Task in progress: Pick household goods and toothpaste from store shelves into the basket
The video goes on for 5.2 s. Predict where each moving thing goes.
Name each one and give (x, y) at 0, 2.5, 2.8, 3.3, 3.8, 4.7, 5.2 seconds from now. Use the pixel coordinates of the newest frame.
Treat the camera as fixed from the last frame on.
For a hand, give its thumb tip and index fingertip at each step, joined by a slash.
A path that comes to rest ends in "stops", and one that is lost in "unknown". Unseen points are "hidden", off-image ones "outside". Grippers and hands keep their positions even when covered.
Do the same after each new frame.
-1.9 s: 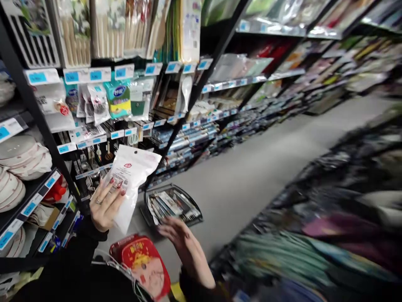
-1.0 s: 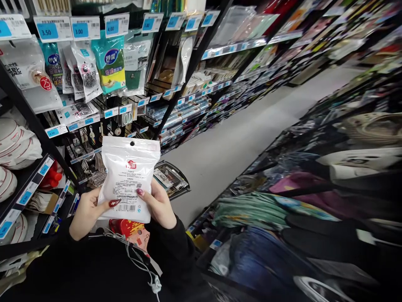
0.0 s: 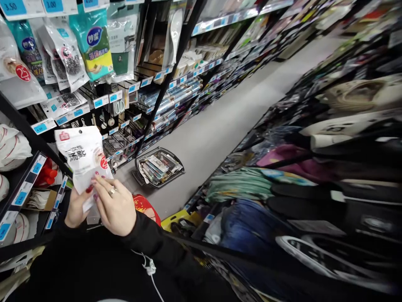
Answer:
white bag of disposable spoons: (85, 164) (81, 168) (88, 174) (100, 170) (113, 169) (132, 184) (130, 182)
white bag of disposable spoons: (13, 69) (85, 128) (100, 151) (110, 154) (127, 161) (177, 175) (177, 169)
left hand: (92, 187)/(93, 169) (86, 166)/(84, 169) (98, 172)/(96, 176) (107, 169)/(103, 171) (123, 171)/(120, 170) (136, 185)/(131, 182) (132, 183)/(128, 180)
right hand: (97, 197)/(89, 181) (88, 131)/(86, 130) (103, 153)/(101, 151) (113, 157)/(111, 154) (129, 161)/(128, 160) (166, 174)/(154, 178) (166, 170)/(167, 169)

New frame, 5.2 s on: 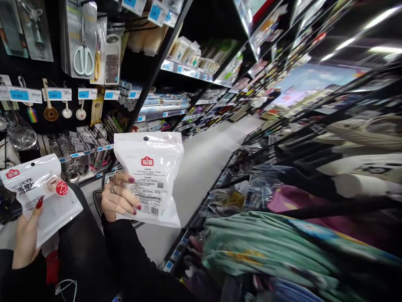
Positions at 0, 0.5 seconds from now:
white bag of disposable spoons: (148, 178) (106, 201)
left hand: (44, 198)/(41, 191) (50, 197)/(49, 194)
right hand: (125, 179)/(125, 177) (104, 184)/(93, 188)

